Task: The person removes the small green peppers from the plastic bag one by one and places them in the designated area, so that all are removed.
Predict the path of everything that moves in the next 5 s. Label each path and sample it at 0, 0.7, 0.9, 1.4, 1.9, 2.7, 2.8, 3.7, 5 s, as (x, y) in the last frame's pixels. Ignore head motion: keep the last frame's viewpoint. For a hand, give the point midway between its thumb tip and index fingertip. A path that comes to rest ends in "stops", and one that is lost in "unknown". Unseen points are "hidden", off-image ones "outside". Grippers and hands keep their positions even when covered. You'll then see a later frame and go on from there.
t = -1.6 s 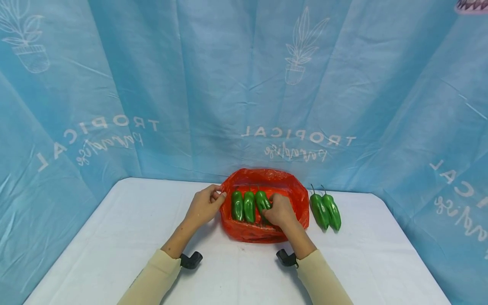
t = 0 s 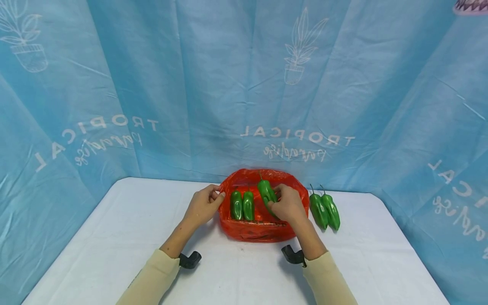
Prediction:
small green pepper: (268, 196) (273, 190) (275, 189) (284, 188) (293, 189) (319, 192) (322, 192) (345, 201) (341, 209)
right hand: (265, 197) (270, 191) (272, 190) (279, 189) (289, 190) (315, 193) (318, 193) (342, 203) (341, 209)

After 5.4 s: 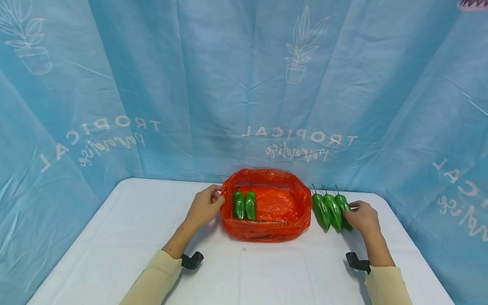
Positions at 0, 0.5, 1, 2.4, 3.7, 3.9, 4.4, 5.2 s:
right hand: (343, 209) (342, 203) (334, 195) (286, 194) (250, 201) (248, 202) (246, 206) (250, 208)

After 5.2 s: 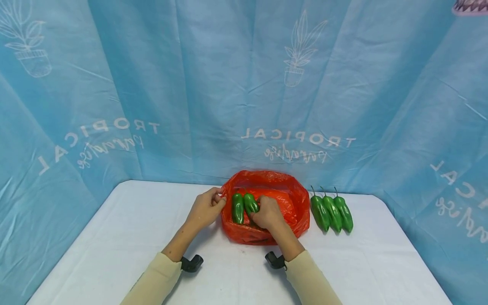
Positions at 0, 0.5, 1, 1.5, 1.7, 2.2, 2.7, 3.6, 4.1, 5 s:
small green pepper: (252, 207) (255, 205) (260, 204) (263, 198) (265, 193) (274, 189) (286, 188) (310, 192) (326, 196) (339, 198)
right hand: (249, 210) (253, 210) (258, 208) (259, 200) (260, 195) (269, 191) (280, 190) (306, 193) (322, 198) (336, 200)

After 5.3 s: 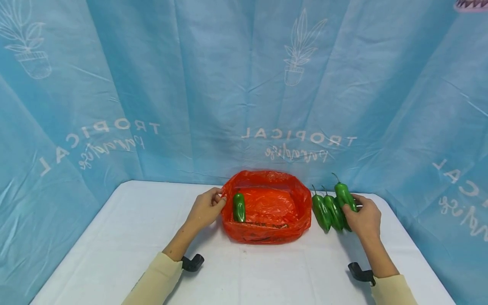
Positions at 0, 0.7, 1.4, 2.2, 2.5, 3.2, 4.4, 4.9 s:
small green pepper: (346, 198) (357, 203) (357, 208) (356, 210) stops
right hand: (343, 200) (355, 204) (358, 212) (356, 213) (357, 211) (338, 198) (273, 197) (250, 201)

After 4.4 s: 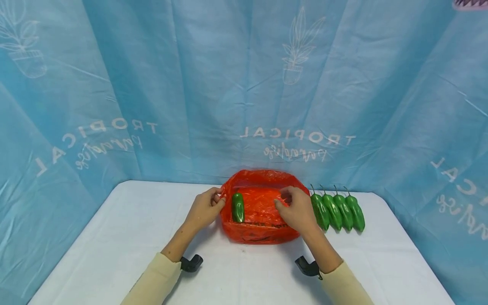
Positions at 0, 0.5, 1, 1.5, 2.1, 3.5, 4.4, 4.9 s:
small green pepper: (238, 208) (238, 208) (238, 208) (238, 207) (244, 206) (249, 204) (257, 202) (263, 196)
right hand: (271, 197) (249, 201) (237, 203) (233, 206) (239, 206) (246, 211) (252, 207) (257, 199)

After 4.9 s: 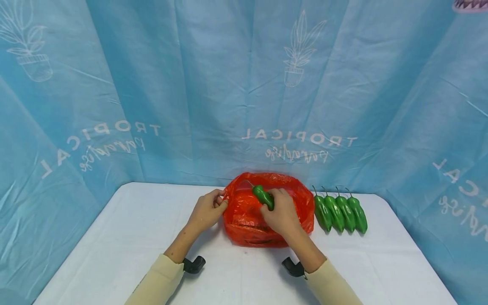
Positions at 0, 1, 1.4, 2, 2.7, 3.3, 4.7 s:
small green pepper: (265, 197) (280, 198) (295, 197) (321, 199) (341, 197) (353, 197) (372, 210)
right hand: (259, 200) (274, 199) (289, 199) (315, 199) (336, 196) (349, 198) (370, 211)

